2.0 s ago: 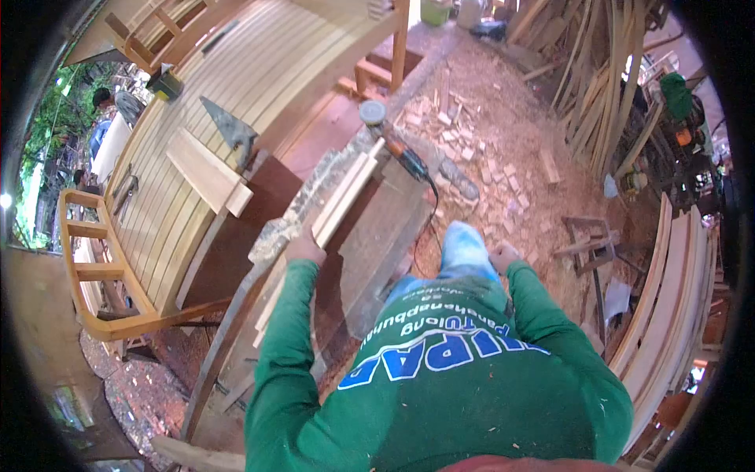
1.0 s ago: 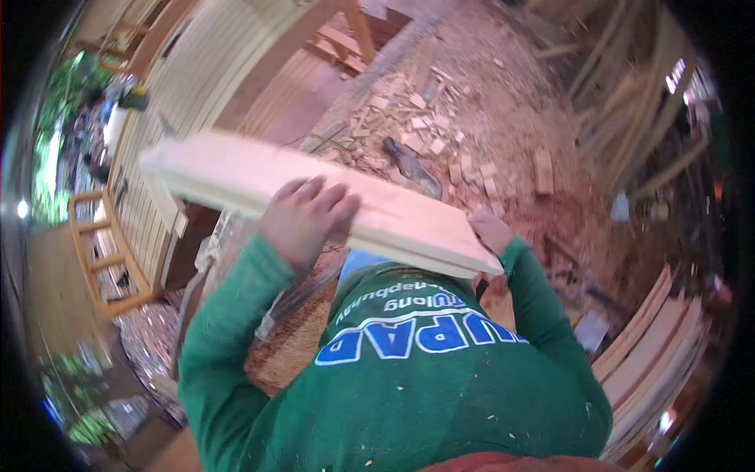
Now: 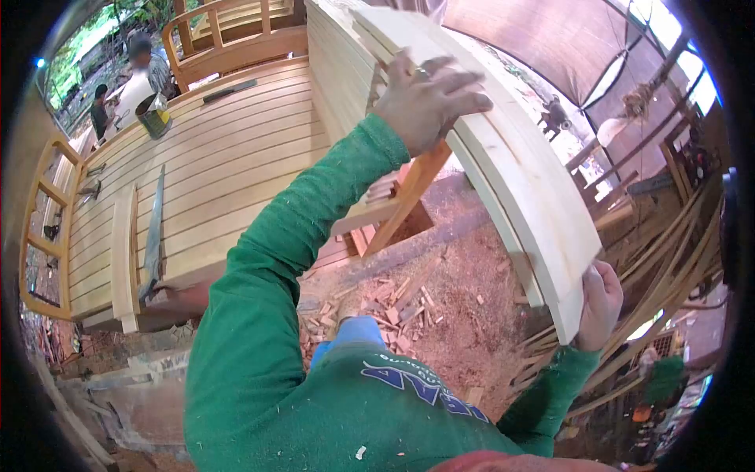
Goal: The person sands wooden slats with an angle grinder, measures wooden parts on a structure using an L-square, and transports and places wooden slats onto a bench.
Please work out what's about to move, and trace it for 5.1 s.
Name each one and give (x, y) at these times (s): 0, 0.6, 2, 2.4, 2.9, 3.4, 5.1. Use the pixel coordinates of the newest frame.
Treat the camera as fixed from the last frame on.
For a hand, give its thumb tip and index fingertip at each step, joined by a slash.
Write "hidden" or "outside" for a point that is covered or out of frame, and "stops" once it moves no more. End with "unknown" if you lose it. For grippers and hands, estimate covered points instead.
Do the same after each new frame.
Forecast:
pair of pale wooden slats: (495, 147) (396, 37) (379, 28) (375, 27) (361, 21) stops
pair of wooden slats with reddish streaks: (124, 254) (124, 254) (124, 254) (124, 254) (124, 254) (124, 254) (139, 233)
left hand: (461, 110)/(487, 100) (403, 84)/(373, 55) (380, 66)/(365, 43) (382, 63)/(367, 49) (330, 240)/(324, 240) (145, 295)/(148, 291) (136, 249)/(135, 245)
right hand: (588, 267)/(580, 264) (470, 67)/(466, 57) (440, 60)/(437, 63) (433, 58)/(428, 54) (443, 93)/(442, 83) (455, 102)/(456, 98) (202, 211)/(208, 232)

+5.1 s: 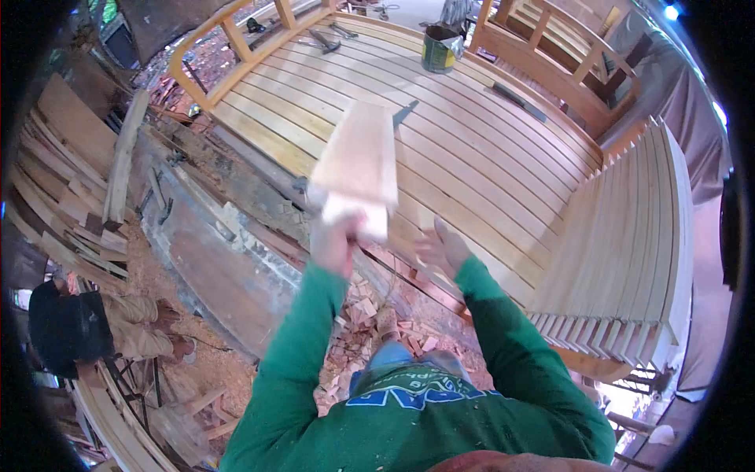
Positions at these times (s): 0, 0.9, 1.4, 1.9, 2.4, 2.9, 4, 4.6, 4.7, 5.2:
pair of wooden slats with reddish streaks: (357, 163) (430, 286) (319, 375) (267, 388) (230, 324) (195, 282) (214, 279) (233, 299) stops
orange and black angle grinder: (284, 340) (284, 340) (284, 340) (284, 340) (284, 340) (284, 340) (312, 342) (274, 396) (259, 390) (201, 354)
left hand: (359, 220)/(358, 206) (364, 443)/(358, 442) (316, 457)/(312, 454) (256, 471)/(256, 468) (197, 400)/(196, 396) (160, 318)/(161, 314) (185, 296)/(189, 286) (201, 357)/(215, 341) (194, 374)/(208, 360) (171, 363)/(186, 366)
right hand: (438, 224)/(421, 239) (461, 390)/(466, 360) (340, 446)/(335, 431) (260, 445)/(260, 430) (213, 374)/(220, 363) (171, 314)/(176, 304) (284, 344)/(307, 353) (245, 386)/(263, 391) (231, 380)/(249, 387) (185, 349)/(198, 343)

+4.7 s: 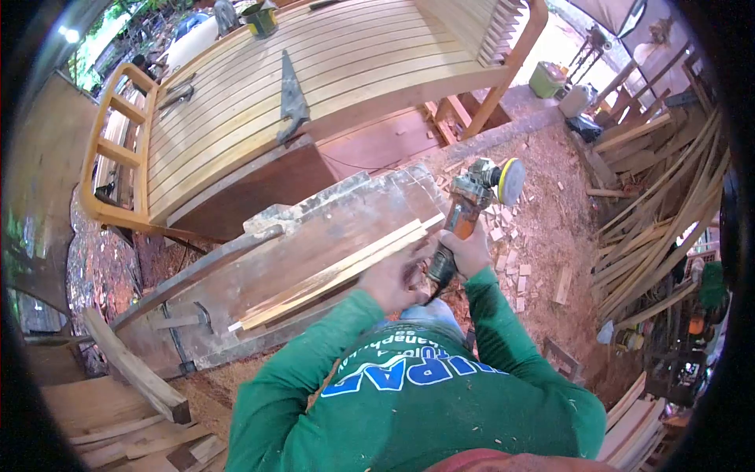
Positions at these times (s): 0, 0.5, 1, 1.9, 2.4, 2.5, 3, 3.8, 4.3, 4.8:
pair of wooden slats with reddish streaks: (336, 275) (336, 275) (336, 275) (357, 274) (361, 277) (360, 276) (362, 277) (358, 273) (350, 276) (342, 280)
orange and black angle grinder: (461, 218) (387, 274) (346, 292) (248, 333) (296, 312) (319, 303) (427, 253) (251, 329) (345, 291) (439, 243)
left hand: (420, 291)/(409, 247) (388, 350)/(400, 326) (300, 336)/(295, 316) (243, 326)/(243, 321) stops
right hand: (442, 233)/(456, 214) (384, 264)/(382, 249) (338, 305)/(344, 283) (250, 347)/(264, 325) (295, 330)/(311, 308) (317, 322)/(329, 301) (417, 270)/(427, 259) (260, 340)/(266, 329) (345, 307)/(359, 292) (426, 263)/(435, 255)

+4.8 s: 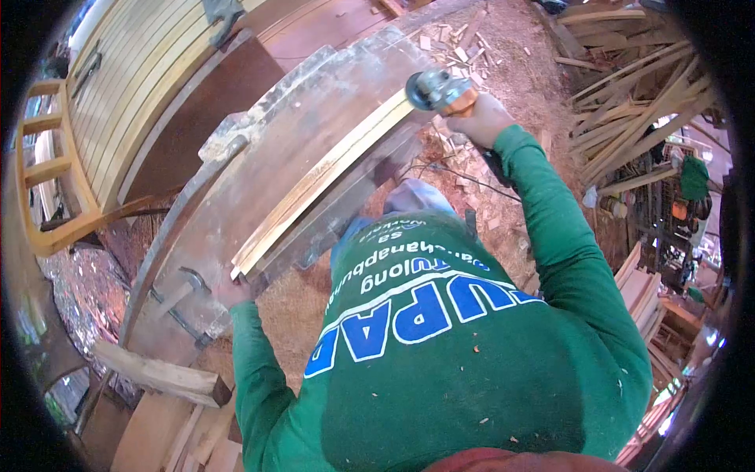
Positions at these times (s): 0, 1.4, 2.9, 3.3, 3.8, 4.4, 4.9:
pair of wooden slats with reddish streaks: (324, 175) (322, 175) (320, 187) (327, 177) (320, 186) (308, 195) (325, 178)
orange and black angle grinder: (457, 101) (454, 139) (354, 180) (307, 221) (423, 129) (259, 268) (484, 148)
left hand: (240, 274)/(232, 265) (300, 221)/(278, 205) (245, 271)/(233, 260) (243, 271)/(235, 260) (244, 271)/(235, 261) (244, 266)/(235, 260) (260, 264)/(234, 249)
right hand: (445, 127)/(450, 116) (447, 156)/(442, 134) (347, 206)/(357, 173) (321, 242)/(321, 213) (408, 154)/(407, 135) (273, 281)/(270, 251) (464, 161)/(466, 146)

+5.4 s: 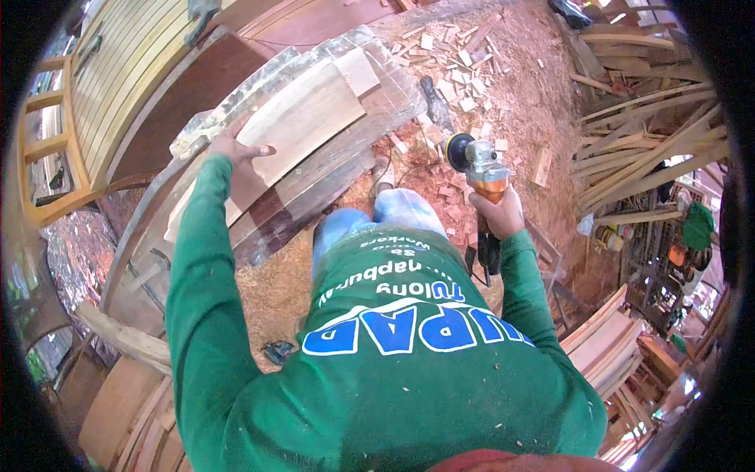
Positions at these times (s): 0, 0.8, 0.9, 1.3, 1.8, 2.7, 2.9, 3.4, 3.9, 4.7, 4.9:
pair of wooden slats with reddish streaks: (274, 142) (319, 134) (319, 135) (315, 136) (313, 137) (313, 132) (315, 130) (315, 132) (319, 129) (298, 115) (319, 127)
orange and black angle grinder: (488, 186) (449, 101) (453, 94) (432, 66) (447, 89) (432, 65) (443, 83) (432, 60) (469, 108) (487, 152) (485, 139)
left hand: (269, 155)/(250, 118) (333, 148)/(279, 114) (332, 148)/(278, 115) (330, 147)/(280, 114) (331, 149)/(279, 113) (331, 146)/(282, 111) (332, 146)/(282, 110) (332, 147)/(282, 113) (335, 155)/(294, 107) (289, 148)/(299, 98) (311, 167)/(315, 106)
right hand: (473, 197)/(480, 179) (447, 116)/(457, 101) (446, 110)/(456, 95) (432, 82)/(436, 74) (444, 105)/(451, 87) (437, 81)/(443, 72) (446, 98)/(454, 86) (436, 75)/(440, 68) (473, 123)/(479, 110) (477, 162)/(487, 150) (474, 151)/(482, 138)

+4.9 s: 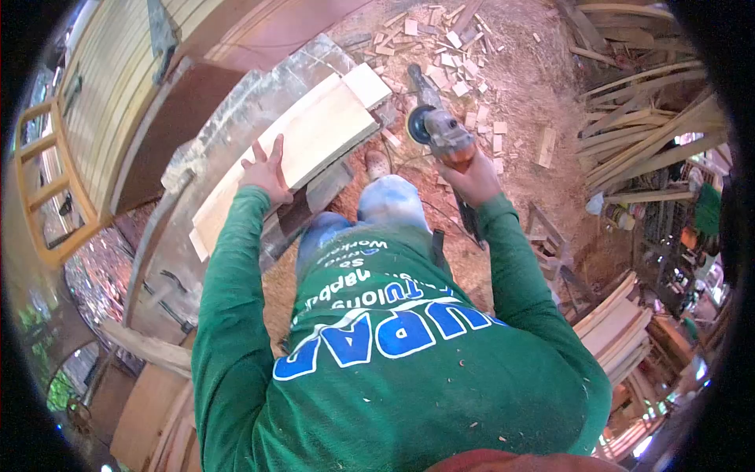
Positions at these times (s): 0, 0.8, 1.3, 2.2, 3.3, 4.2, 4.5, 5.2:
pair of wooden slats with reddish streaks: (287, 153) (284, 162) (283, 163) (249, 134) (285, 162) (281, 155) stops
orange and black angle grinder: (455, 151) (397, 92) (405, 101) (475, 173) (480, 146) (396, 93) (403, 91) (398, 75)
left hand: (284, 194)/(279, 134) (286, 185)/(286, 142) (285, 184)/(286, 142) (240, 154)/(238, 128) (266, 182)/(267, 149) (286, 168)/(232, 155) stops
right hand: (441, 168)/(453, 149) (396, 113)/(405, 91) (405, 125)/(418, 103) (461, 185)/(473, 173) (463, 160)/(479, 143) (397, 113)/(407, 95) (403, 112)/(412, 96) (393, 99)/(408, 83)

